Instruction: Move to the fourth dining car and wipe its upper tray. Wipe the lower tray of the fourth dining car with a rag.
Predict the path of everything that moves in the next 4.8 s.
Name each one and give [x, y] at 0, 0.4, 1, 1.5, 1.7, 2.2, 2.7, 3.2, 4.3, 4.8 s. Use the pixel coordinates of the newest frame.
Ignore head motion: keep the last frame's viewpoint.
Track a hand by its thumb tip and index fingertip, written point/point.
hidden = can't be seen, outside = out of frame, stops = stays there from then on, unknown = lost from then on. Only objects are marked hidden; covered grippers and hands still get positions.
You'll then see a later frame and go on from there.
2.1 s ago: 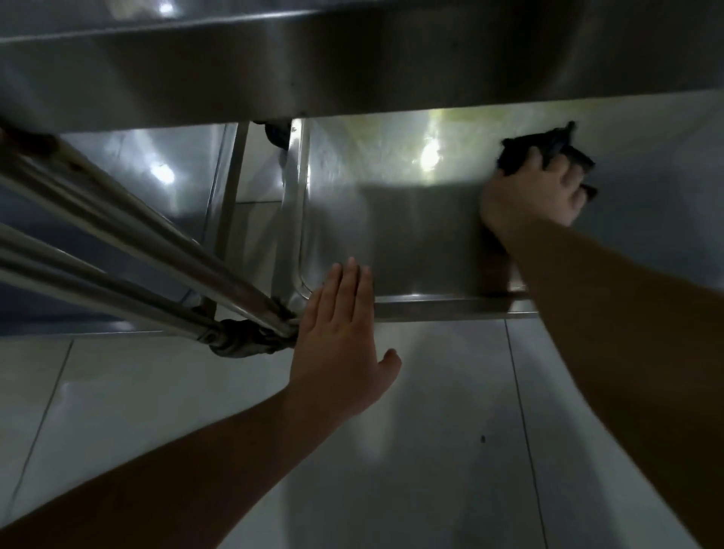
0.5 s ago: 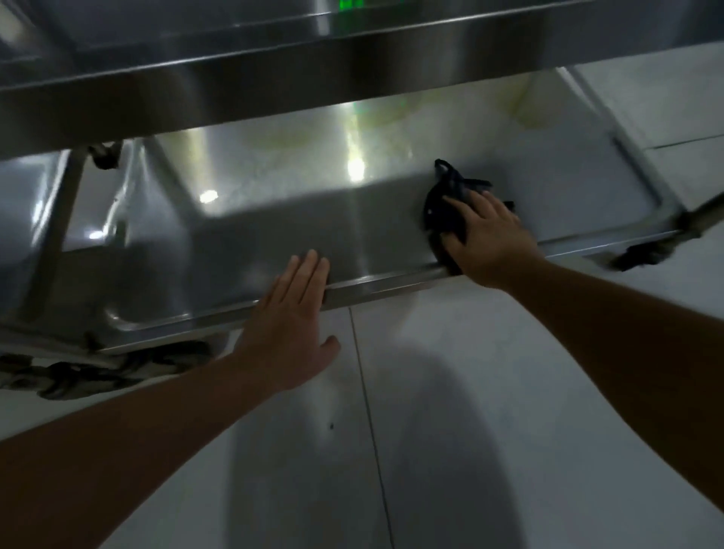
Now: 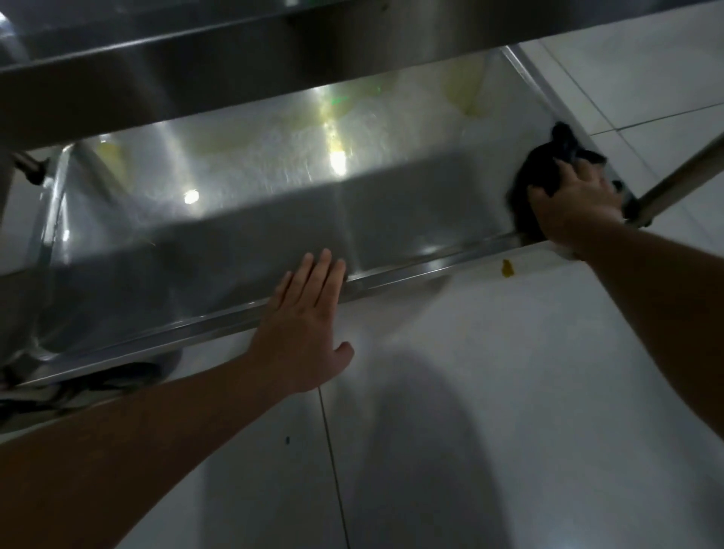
black cleaning rag: [551, 175] [458, 196] [389, 435] hidden hidden hidden hidden hidden hidden hidden
left hand: [351, 343]/[336, 260] [352, 339]/[333, 256] [313, 445]/[280, 357] unknown
right hand: [532, 188]/[556, 161] [433, 222]/[454, 188] [410, 434]/[435, 445] unknown

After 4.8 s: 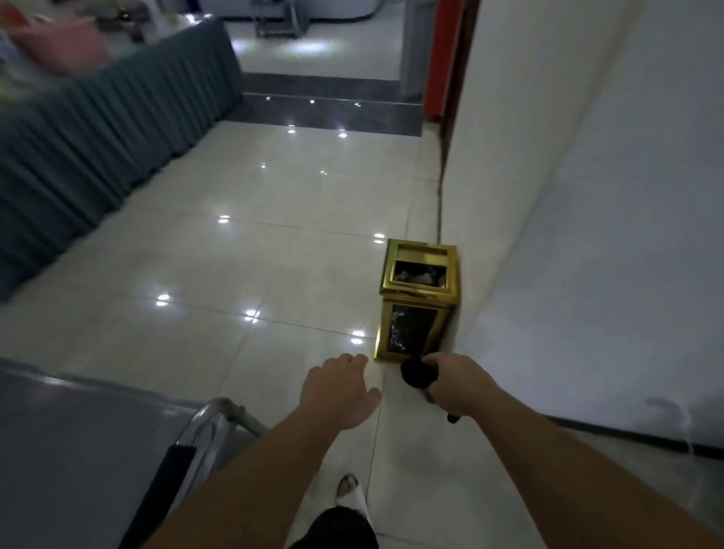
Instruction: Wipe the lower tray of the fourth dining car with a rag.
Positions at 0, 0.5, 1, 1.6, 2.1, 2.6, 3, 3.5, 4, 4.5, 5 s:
black cleaning rag: [419, 372] [327, 254] [218, 239] [149, 297] [131, 326] [166, 315] [221, 334] [233, 401] [241, 467] [275, 472] [228, 524]
left hand: [379, 387]/[365, 359] [294, 268]/[284, 256] [195, 258]/[174, 259] [150, 318]/[129, 335] [149, 337]/[137, 362] [210, 313]/[219, 330] [256, 331]/[263, 348] [261, 398]/[265, 415] [267, 437]/[265, 453] [285, 445]/[286, 453] [282, 454]/[282, 446]
right hand: [431, 389]/[416, 366] [342, 256]/[331, 253] [230, 233]/[222, 241] [152, 281]/[147, 300] [127, 309]/[124, 335] [156, 307]/[166, 321] [213, 326]/[222, 338] [229, 394]/[235, 401] [243, 458]/[243, 471] [284, 459]/[282, 477] [243, 512]/[230, 533]

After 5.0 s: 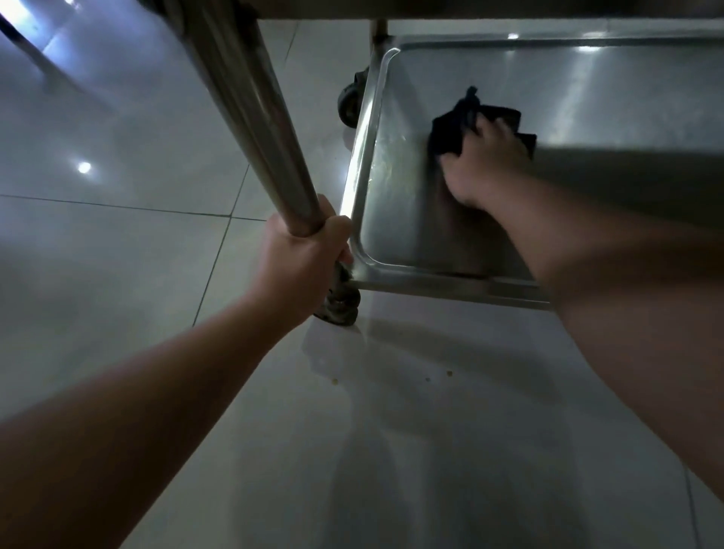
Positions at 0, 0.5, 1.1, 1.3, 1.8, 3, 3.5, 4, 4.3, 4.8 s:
black cleaning rag: [469, 127] [432, 126] [357, 196] [370, 209] [367, 213] [660, 274] outside outside outside outside
left hand: [343, 228]/[340, 243] [345, 233]/[339, 243] [341, 227]/[336, 239] [345, 225]/[336, 241] [337, 228]/[335, 244] [560, 349]/[577, 276] [674, 366]/[714, 286] outside outside outside
right hand: [441, 152]/[460, 125] [421, 152]/[434, 122] [356, 238]/[347, 196] [379, 233]/[369, 195] [359, 256]/[353, 217] [667, 327]/[639, 274] outside outside outside outside

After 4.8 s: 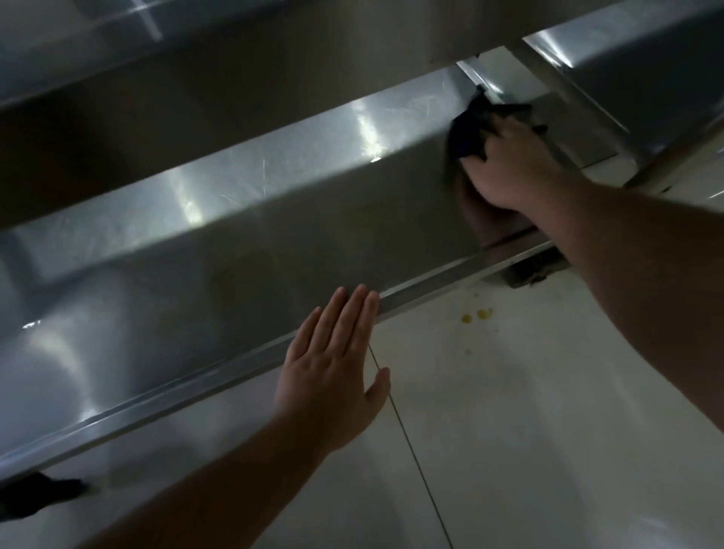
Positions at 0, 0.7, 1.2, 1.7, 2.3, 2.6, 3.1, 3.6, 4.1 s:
black cleaning rag: [481, 127] [415, 136] [482, 97] [392, 186] [345, 222] [494, 163] [249, 229] [227, 184] [411, 149]
left hand: [386, 365]/[364, 293] [386, 361]/[362, 289] [393, 358]/[369, 290] [387, 359]/[364, 290] [338, 384]/[325, 310] [224, 438]/[187, 368] [218, 440]/[183, 369] [223, 445]/[187, 370] [224, 444]/[189, 368]
right hand: [464, 147]/[469, 133] [414, 143]/[420, 121] [469, 117]/[481, 101] [393, 220]/[395, 188] [343, 253]/[343, 218] [466, 183]/[500, 173] [252, 264]/[260, 229] [207, 204]/[231, 182] [391, 167]/[414, 154]

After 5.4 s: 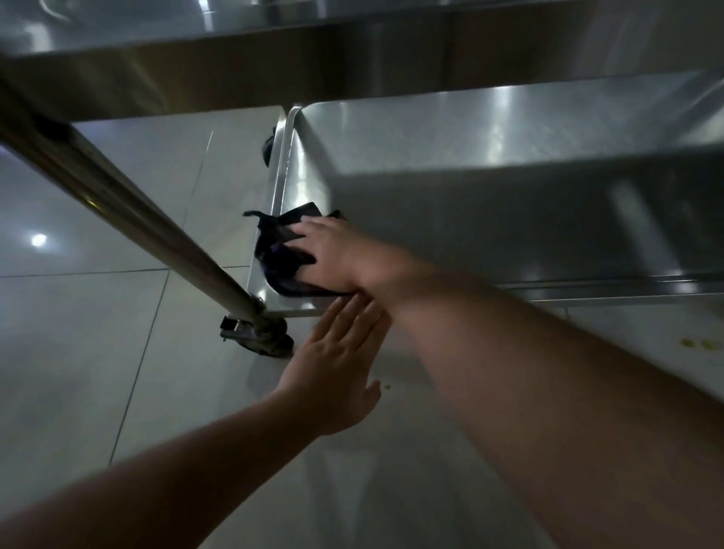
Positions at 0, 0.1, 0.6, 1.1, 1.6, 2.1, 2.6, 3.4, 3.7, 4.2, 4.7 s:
black cleaning rag: [288, 246] [330, 213] [377, 150] [444, 162] [414, 266] [450, 401] hidden hidden hidden hidden hidden
left hand: [382, 380]/[382, 308] [379, 372]/[386, 298] [384, 365]/[373, 284] [377, 363]/[366, 282] [371, 334]/[367, 277] [401, 396]/[382, 337] unknown
right hand: [292, 270]/[279, 243] [337, 242]/[329, 213] [353, 163]/[372, 157] [431, 183]/[444, 164] [413, 324]/[403, 262] [506, 429]/[467, 403] unknown

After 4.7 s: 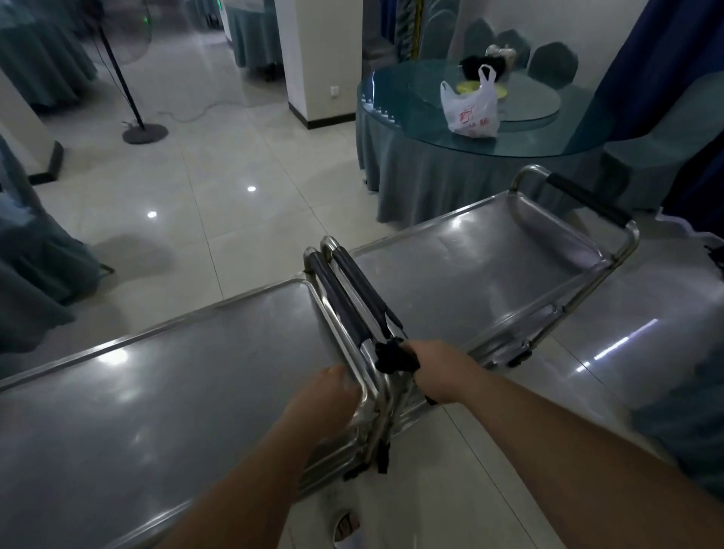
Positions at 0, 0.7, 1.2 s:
black cleaning rag: [395, 358] [368, 331] [372, 324]
left hand: [356, 382]/[344, 365] [332, 361]/[318, 346] [341, 357]/[321, 345]
right hand: [423, 373]/[399, 353] [383, 361]/[355, 324] [375, 354]/[350, 325]

